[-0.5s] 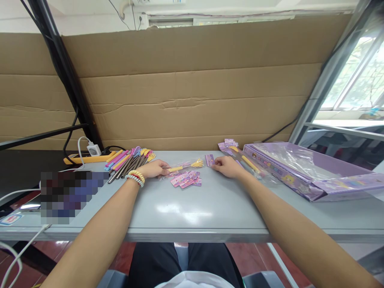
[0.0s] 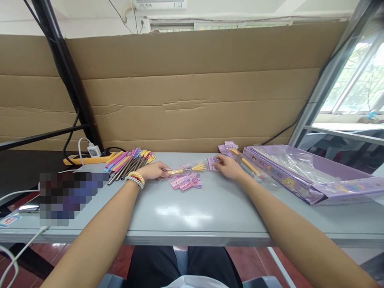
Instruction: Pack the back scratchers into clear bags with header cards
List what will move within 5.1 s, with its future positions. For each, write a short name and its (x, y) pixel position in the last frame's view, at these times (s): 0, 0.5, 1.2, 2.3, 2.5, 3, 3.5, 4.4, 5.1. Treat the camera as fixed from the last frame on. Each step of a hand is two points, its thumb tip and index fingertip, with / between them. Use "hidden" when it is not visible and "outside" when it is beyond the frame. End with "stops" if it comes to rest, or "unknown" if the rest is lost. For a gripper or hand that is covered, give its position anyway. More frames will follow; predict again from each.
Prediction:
yellow back scratcher in clear bag with header card: (190, 169) (191, 169) (191, 169) (193, 162) (195, 159) (206, 160) (206, 159) (201, 157) (191, 152)
left hand: (172, 178)/(168, 178) (172, 178)/(168, 179) (171, 177)/(170, 178) (170, 169)/(170, 171) (170, 167)/(171, 167) (180, 168)/(183, 169) (182, 168)/(182, 174) (177, 165)/(176, 170) (171, 161)/(172, 162)
right hand: (214, 163)/(216, 164) (213, 161)/(220, 167) (211, 160)/(221, 168) (215, 158)/(222, 162) (218, 154)/(225, 160) (203, 166)/(206, 172) (207, 160)/(205, 173) (209, 156)/(203, 161) (209, 164)/(210, 168)

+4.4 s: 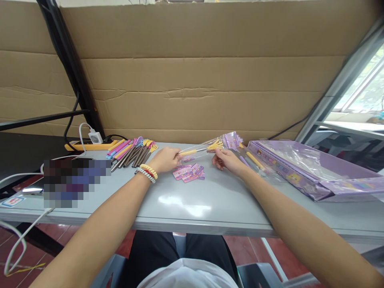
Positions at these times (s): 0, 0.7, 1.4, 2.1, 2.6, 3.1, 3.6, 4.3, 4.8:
yellow back scratcher in clear bag with header card: (205, 149) (195, 143) (199, 154) (200, 148) (202, 145) (203, 147) (204, 142) (212, 146) (210, 148)
left hand: (180, 156)/(179, 161) (174, 152)/(174, 152) (174, 155)/(177, 154) (177, 154)/(178, 153) (180, 153)/(179, 154) (181, 154)/(180, 156) (182, 153)/(181, 155) (189, 160)/(188, 161) (190, 163)/(184, 167)
right hand: (214, 148)/(206, 153) (212, 156)/(213, 160) (228, 144)/(228, 150) (227, 145)/(228, 151) (224, 147)/(226, 153) (222, 148)/(225, 154) (218, 152)/(219, 157) (210, 155)/(210, 154) (209, 156)/(213, 161)

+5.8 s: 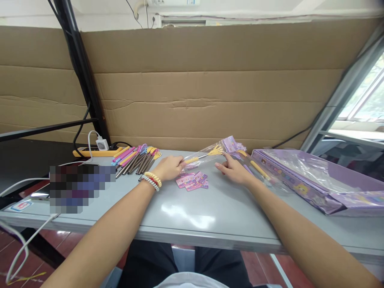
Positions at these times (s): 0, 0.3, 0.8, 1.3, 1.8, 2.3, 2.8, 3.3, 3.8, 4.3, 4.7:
yellow back scratcher in clear bag with header card: (206, 155) (203, 155) (193, 150) (189, 134) (199, 127) (196, 138) (197, 142) (252, 165) (242, 165) (234, 165) (234, 165)
left hand: (185, 163)/(182, 167) (184, 163)/(183, 166) (175, 152)/(174, 156) (174, 144)/(173, 151) (195, 151)/(192, 152) (205, 162)/(201, 161) (214, 169)/(217, 165) (173, 156)/(170, 154) (177, 162)/(172, 163) (177, 164)/(173, 164) (188, 170)/(183, 165)
right hand: (215, 164)/(218, 156) (217, 161)/(223, 149) (215, 167)/(216, 151) (217, 164)/(215, 155) (199, 183)/(190, 166) (198, 175)/(201, 173) (212, 171)/(217, 172) (259, 167)/(266, 168) unknown

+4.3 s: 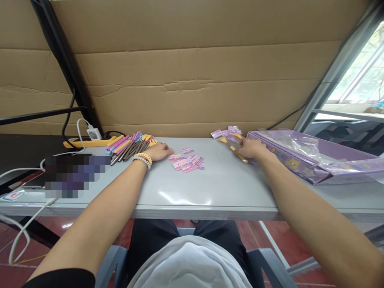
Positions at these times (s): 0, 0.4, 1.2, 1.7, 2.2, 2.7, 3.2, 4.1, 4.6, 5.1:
left hand: (173, 150)/(169, 151) (184, 154)/(179, 150) (186, 161)/(182, 156) (190, 164)/(183, 158) (190, 163)/(182, 159) (187, 161)/(182, 157) (187, 161)/(182, 157) stops
right hand: (233, 152)/(239, 147) (226, 143)/(225, 141) (200, 168)/(199, 154) (199, 166)/(199, 156) (200, 166)/(200, 161) (199, 165)/(199, 155) (199, 166)/(200, 157) (204, 163)/(203, 153) (203, 166)/(201, 154) (203, 166)/(202, 160)

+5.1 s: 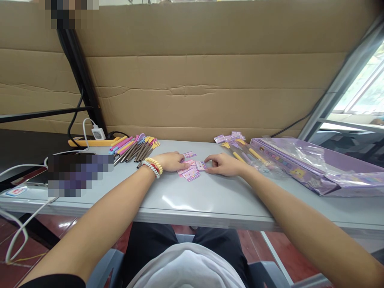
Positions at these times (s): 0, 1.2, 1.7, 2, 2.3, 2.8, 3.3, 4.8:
left hand: (192, 165)/(184, 164) (194, 165)/(187, 160) (188, 169)/(190, 164) (192, 167)/(188, 164) (192, 176)/(188, 162) (189, 172)/(190, 162) (188, 171)/(191, 159) (190, 165)/(186, 165)

